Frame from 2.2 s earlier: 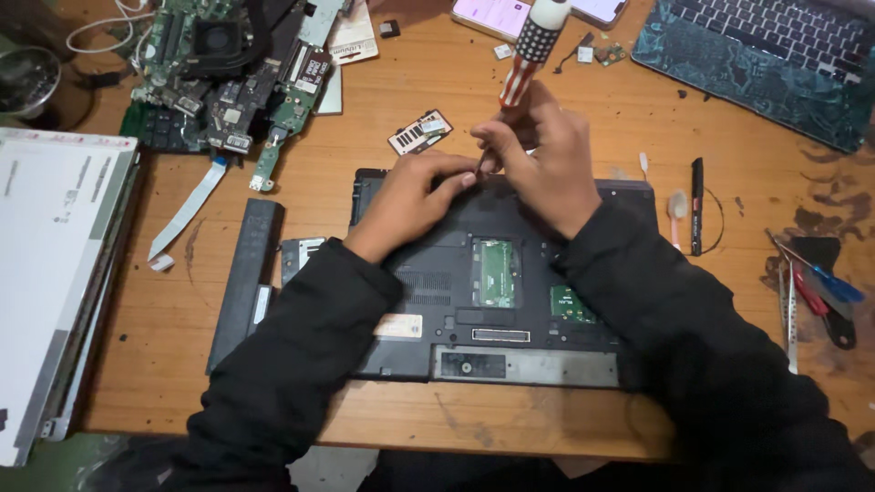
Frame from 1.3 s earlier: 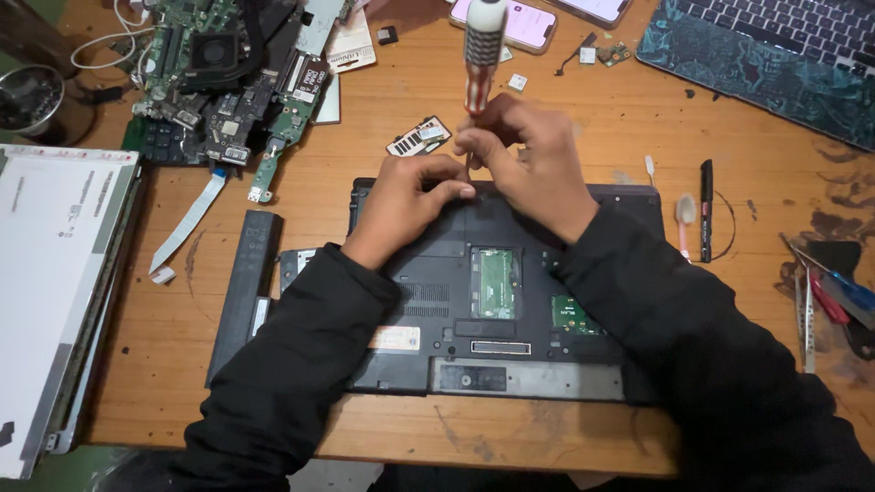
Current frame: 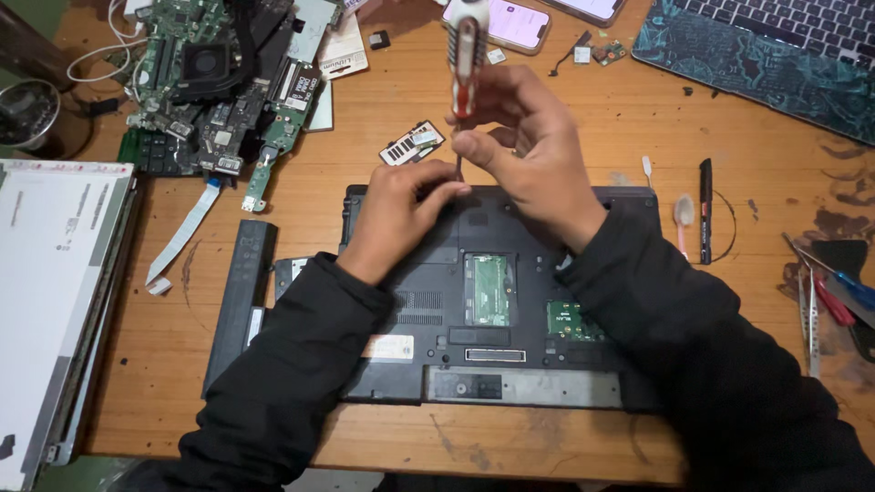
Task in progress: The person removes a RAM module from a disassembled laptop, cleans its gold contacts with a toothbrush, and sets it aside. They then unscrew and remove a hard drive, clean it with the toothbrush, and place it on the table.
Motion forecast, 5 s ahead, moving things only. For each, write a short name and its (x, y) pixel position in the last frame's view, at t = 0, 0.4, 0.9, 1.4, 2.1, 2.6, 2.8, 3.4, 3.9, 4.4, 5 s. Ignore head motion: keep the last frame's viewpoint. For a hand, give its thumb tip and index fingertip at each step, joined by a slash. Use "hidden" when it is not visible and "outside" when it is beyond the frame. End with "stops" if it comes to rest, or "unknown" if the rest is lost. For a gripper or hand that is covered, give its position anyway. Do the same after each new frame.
stars-and-stripes screwdriver: (463, 101) (478, 101) (455, 116) (463, 116) (472, 125) (461, 128) (459, 115) (466, 104) (462, 110) (468, 104) (485, 140)
left hand: (466, 189)/(456, 178) (458, 184)/(462, 172) (458, 193)/(449, 175) (463, 192)/(453, 184) (460, 192)/(465, 186) (467, 196)/(452, 178) (462, 191)/(451, 172) (459, 186)/(465, 172) (461, 191)/(462, 164) (466, 198)/(457, 182) (456, 235)/(464, 227)
right hand: (460, 143)/(469, 89) (488, 113)/(453, 113) (454, 162)/(452, 139) (456, 160)/(454, 157) (490, 130)/(463, 110) (447, 171)/(440, 142) (456, 163)/(460, 126) (461, 151)/(450, 144) (460, 163)/(449, 156) (462, 168)/(454, 149) (468, 185)/(471, 170)

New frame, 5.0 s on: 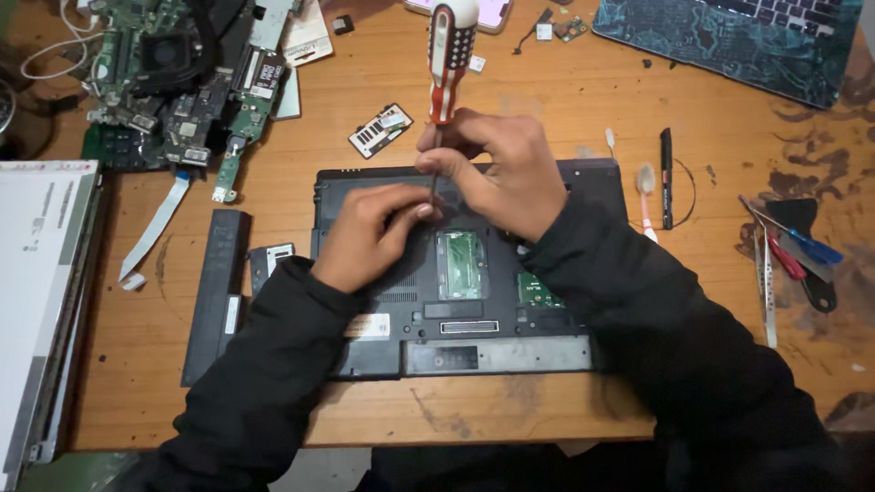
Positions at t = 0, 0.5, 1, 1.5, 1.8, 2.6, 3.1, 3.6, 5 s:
stars-and-stripes screwdriver: (442, 109) (425, 124) (423, 134) (407, 160) (421, 162) (419, 158) (414, 148) (418, 144) (565, 52)
left hand: (426, 208)/(433, 200) (428, 230)/(427, 213) (429, 235)/(429, 212) (426, 231)/(425, 213) (424, 229)/(427, 208) (432, 229)/(417, 219) (426, 222)/(418, 213) (431, 225)/(411, 205) (429, 206)/(423, 190)
right hand: (429, 154)/(431, 140) (422, 181)/(427, 170) (421, 194)/(416, 177) (418, 212)/(422, 192) (411, 209)/(431, 178) (426, 197)/(422, 193) (427, 197)/(418, 184) (423, 204)/(410, 183) (516, 89)/(517, 60)

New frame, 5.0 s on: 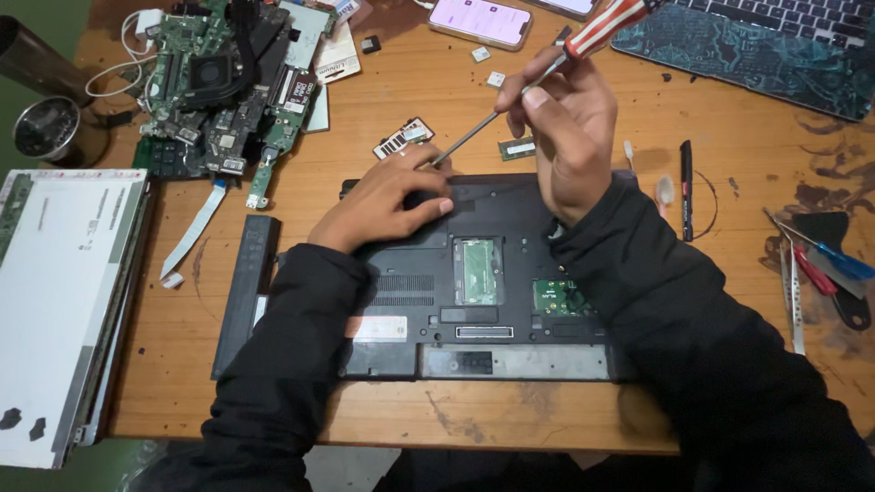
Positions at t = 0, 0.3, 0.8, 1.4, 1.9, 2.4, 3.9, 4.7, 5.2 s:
stars-and-stripes screwdriver: (571, 51) (599, 26) (721, 129) (712, 151) stops
thin metal spudger: (629, 159) (629, 159) (629, 159) (629, 159) (629, 159) (656, 182) (550, 170) (538, 151) (551, 160)
left hand: (449, 209)/(443, 194) (434, 194)/(440, 182) (439, 193)/(433, 197) (438, 191)/(431, 189) (442, 174)/(433, 175) (412, 177)/(405, 177) (450, 211)/(447, 196) (436, 191)/(443, 180) (450, 201)/(448, 190)
right hand: (533, 95)/(534, 68) (585, 81)/(573, 58) (717, 140)/(722, 144) (726, 173)/(755, 149) (643, 163)/(655, 162) (645, 120)/(664, 119) (470, 205)/(456, 194) (471, 205)/(468, 198) (476, 200)/(473, 192)

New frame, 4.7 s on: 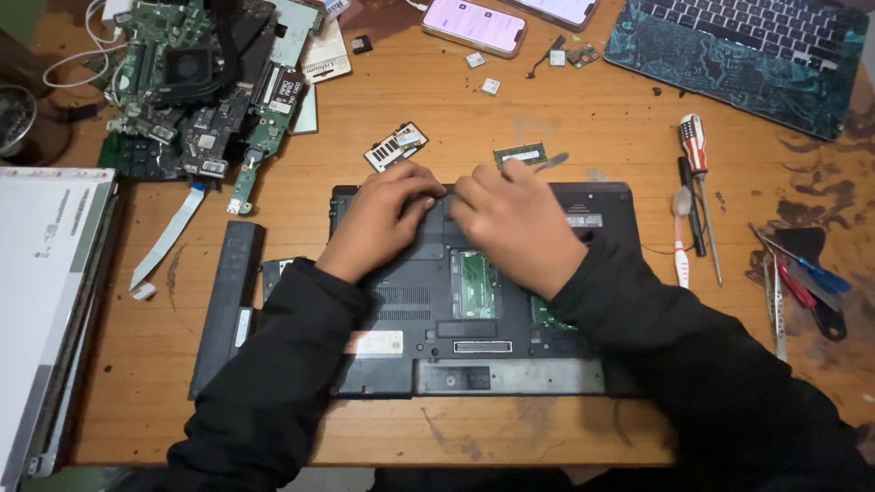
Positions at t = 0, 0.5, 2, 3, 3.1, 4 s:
thin metal spudger: (541, 167) (551, 175) (561, 204) (580, 206) (583, 206) (562, 257)
left hand: (431, 203)/(438, 192) (446, 213)/(444, 202) (430, 206)/(436, 191) (444, 260)/(446, 213) (444, 257)/(441, 209) (444, 261)/(432, 184)
right hand: (469, 218)/(465, 210) (472, 212)/(469, 204) (473, 219)/(467, 206) (488, 213)/(480, 192) (488, 214)/(479, 193) (468, 248)/(469, 227)

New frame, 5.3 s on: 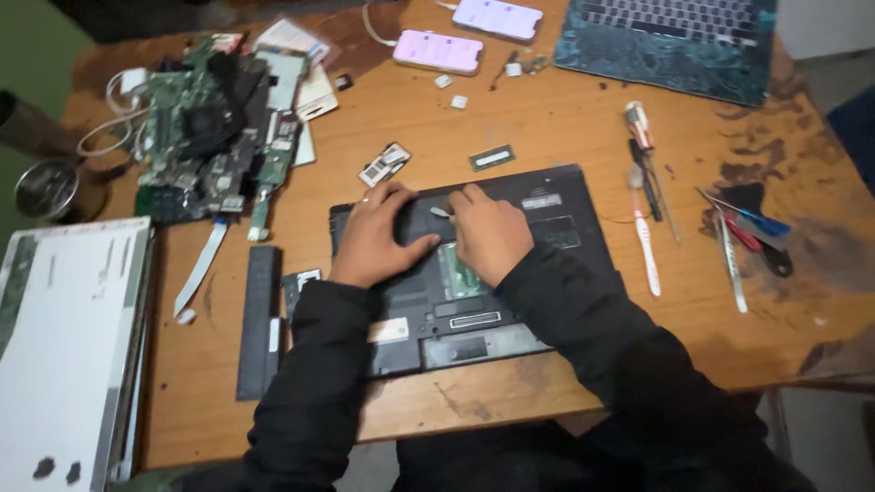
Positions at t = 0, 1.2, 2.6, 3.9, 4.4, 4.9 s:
stars-and-stripes screwdriver: (645, 148) (770, 26) (424, 133) (419, 140) stops
thin metal spudger: (443, 213) (651, 207) stops
left hand: (433, 241)/(412, 194) (432, 240)/(411, 194) (415, 211)/(416, 194) (420, 194)/(418, 188) (433, 204)/(418, 196) (426, 200)/(418, 195)
right hand: (457, 222)/(455, 212) (737, 90)/(744, 79) (428, 188)/(422, 182) (418, 184)/(424, 176) (418, 176)/(410, 173) (418, 173)/(414, 172)

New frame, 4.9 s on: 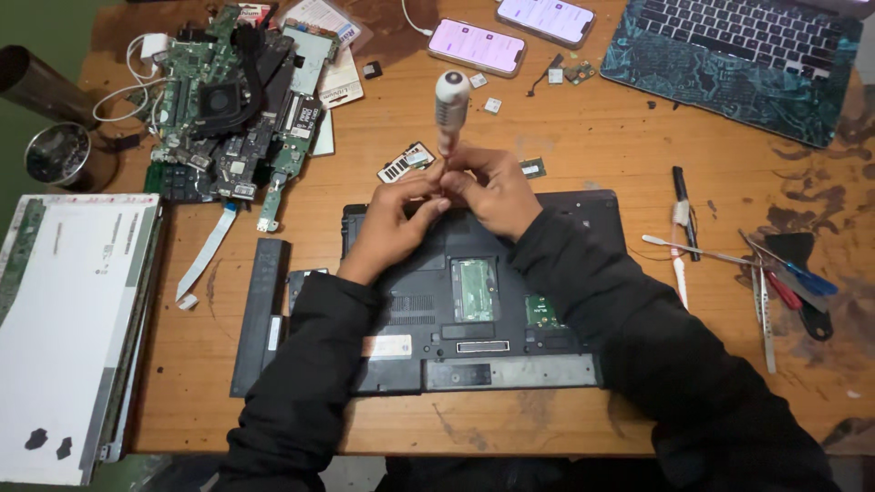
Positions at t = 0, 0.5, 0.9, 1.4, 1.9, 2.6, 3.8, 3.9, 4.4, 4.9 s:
stars-and-stripes screwdriver: (447, 138) (445, 130) (446, 134) (489, 110) (487, 108) (495, 96) (454, 104) (455, 104) (456, 107) (520, 108)
black plastic hard drive cover: (425, 254) (425, 254) (425, 254) (425, 254) (435, 226) (294, 225) (285, 214) (290, 219) (305, 232) (310, 224)
left hand: (447, 205)/(440, 198) (447, 202)/(443, 187) (453, 208)/(436, 191) (446, 222)/(442, 199) (443, 212)/(436, 207) (241, 163)/(259, 170) (157, 160)/(242, 180) (174, 165)/(280, 196) (306, 227)/(283, 215) (302, 203)/(285, 203)
right hand: (443, 175)/(438, 174) (444, 177)/(441, 161) (443, 180)/(431, 163) (473, 152)/(461, 144) (473, 152)/(465, 144) (481, 147)/(471, 135) (474, 148)/(466, 138) (474, 149)/(467, 139) (474, 149)/(467, 140) (538, 156)/(530, 148)

